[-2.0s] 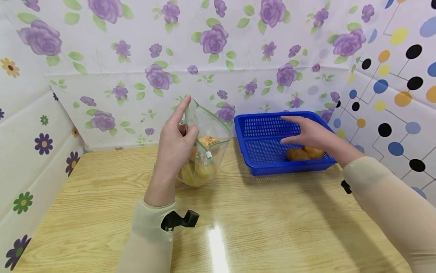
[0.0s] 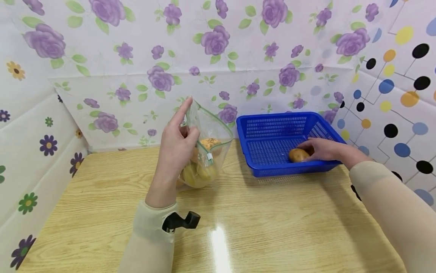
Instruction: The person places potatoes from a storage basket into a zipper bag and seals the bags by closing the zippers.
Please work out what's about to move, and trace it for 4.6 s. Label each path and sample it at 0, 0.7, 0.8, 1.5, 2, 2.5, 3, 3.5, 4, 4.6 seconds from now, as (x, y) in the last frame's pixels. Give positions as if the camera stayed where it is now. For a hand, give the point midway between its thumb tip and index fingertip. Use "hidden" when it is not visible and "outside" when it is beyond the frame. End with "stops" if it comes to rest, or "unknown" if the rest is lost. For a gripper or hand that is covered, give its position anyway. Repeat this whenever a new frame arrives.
brown oval potato: (299, 156) (298, 152) (298, 149) (285, 133) (267, 121) (251, 114) (229, 116) (210, 130) (203, 130) (198, 131)
right hand: (295, 153) (292, 150) (292, 148) (280, 131) (262, 119) (248, 112) (226, 115) (208, 127) (196, 126) (198, 128)

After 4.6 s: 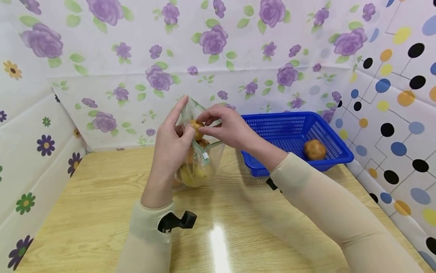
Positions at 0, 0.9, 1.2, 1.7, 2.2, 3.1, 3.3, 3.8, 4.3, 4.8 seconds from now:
clear zipper bag with green seal: (201, 151) (186, 143) (183, 138) (201, 139) (210, 140) (210, 141) (210, 141) (213, 142) stops
brown oval potato: (196, 130) (177, 124) (174, 121) (192, 124) (200, 125) hidden hidden hidden hidden hidden
left hand: (188, 113) (168, 101) (161, 96) (185, 99) (196, 101) (198, 102) (198, 103) (200, 103) stops
right hand: (196, 127) (204, 118) (204, 108) (220, 116) (244, 119) (291, 132) (295, 135) (298, 143) (299, 148) (298, 148)

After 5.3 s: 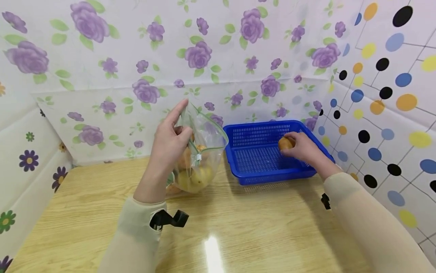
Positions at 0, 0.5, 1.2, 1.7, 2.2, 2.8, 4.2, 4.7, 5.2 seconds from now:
clear zipper bag with green seal: (199, 152) (198, 152) (199, 152) (197, 153) (194, 153) (193, 154) (188, 149) (191, 146) (195, 145)
brown round potato: (287, 145) (265, 128) (227, 121) (202, 129) (197, 136) (194, 140) (187, 134) stops
left hand: (186, 115) (186, 116) (188, 116) (186, 116) (183, 115) (180, 116) (170, 110) (175, 113) (175, 131)
right hand: (278, 143) (259, 125) (221, 118) (198, 127) (193, 133) (194, 136) (211, 116) (218, 112) (223, 112)

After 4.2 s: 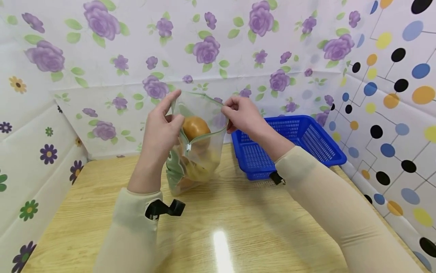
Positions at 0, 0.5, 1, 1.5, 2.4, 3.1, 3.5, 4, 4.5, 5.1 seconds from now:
clear zipper bag with green seal: (196, 144) (200, 141) (203, 140) (202, 139) (198, 142) (204, 146) (206, 146) (207, 146) stops
brown round potato: (196, 129) (195, 128) (198, 127) (196, 135) (186, 138) (191, 137) (194, 138) stops
left hand: (179, 106) (184, 109) (184, 126) (181, 127) (172, 119) (165, 113) (163, 117) (164, 113) (170, 111) (172, 111)
right hand: (219, 111) (226, 107) (231, 108) (234, 110) (237, 109) (246, 106) (248, 107) (252, 110) (230, 95) (188, 104)

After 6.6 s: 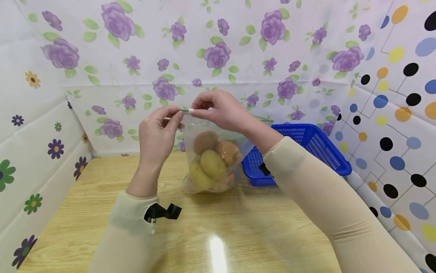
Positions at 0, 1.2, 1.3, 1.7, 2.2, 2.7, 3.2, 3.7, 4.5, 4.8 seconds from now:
left hand: (182, 113) (181, 113) (180, 114) (178, 113) (177, 114) (175, 113) (172, 113) (171, 113) (167, 114) (167, 115)
right hand: (191, 114) (207, 117) (208, 118) (216, 118) (223, 119) (232, 120) (242, 121) (249, 120) (259, 119) (259, 119)

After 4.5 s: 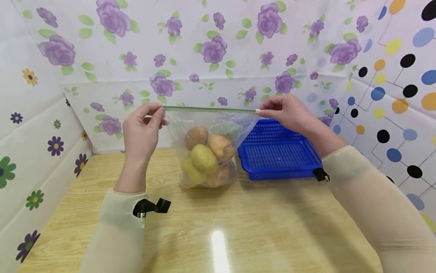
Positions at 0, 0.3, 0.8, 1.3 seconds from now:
clear zipper bag with green seal: (208, 146) (208, 147) (208, 156) (205, 168)
brown round potato: (196, 138) (195, 138) (195, 148) (190, 155)
left hand: (164, 110) (163, 110) (153, 118) (156, 120)
right hand: (255, 114) (256, 114) (259, 116) (244, 119)

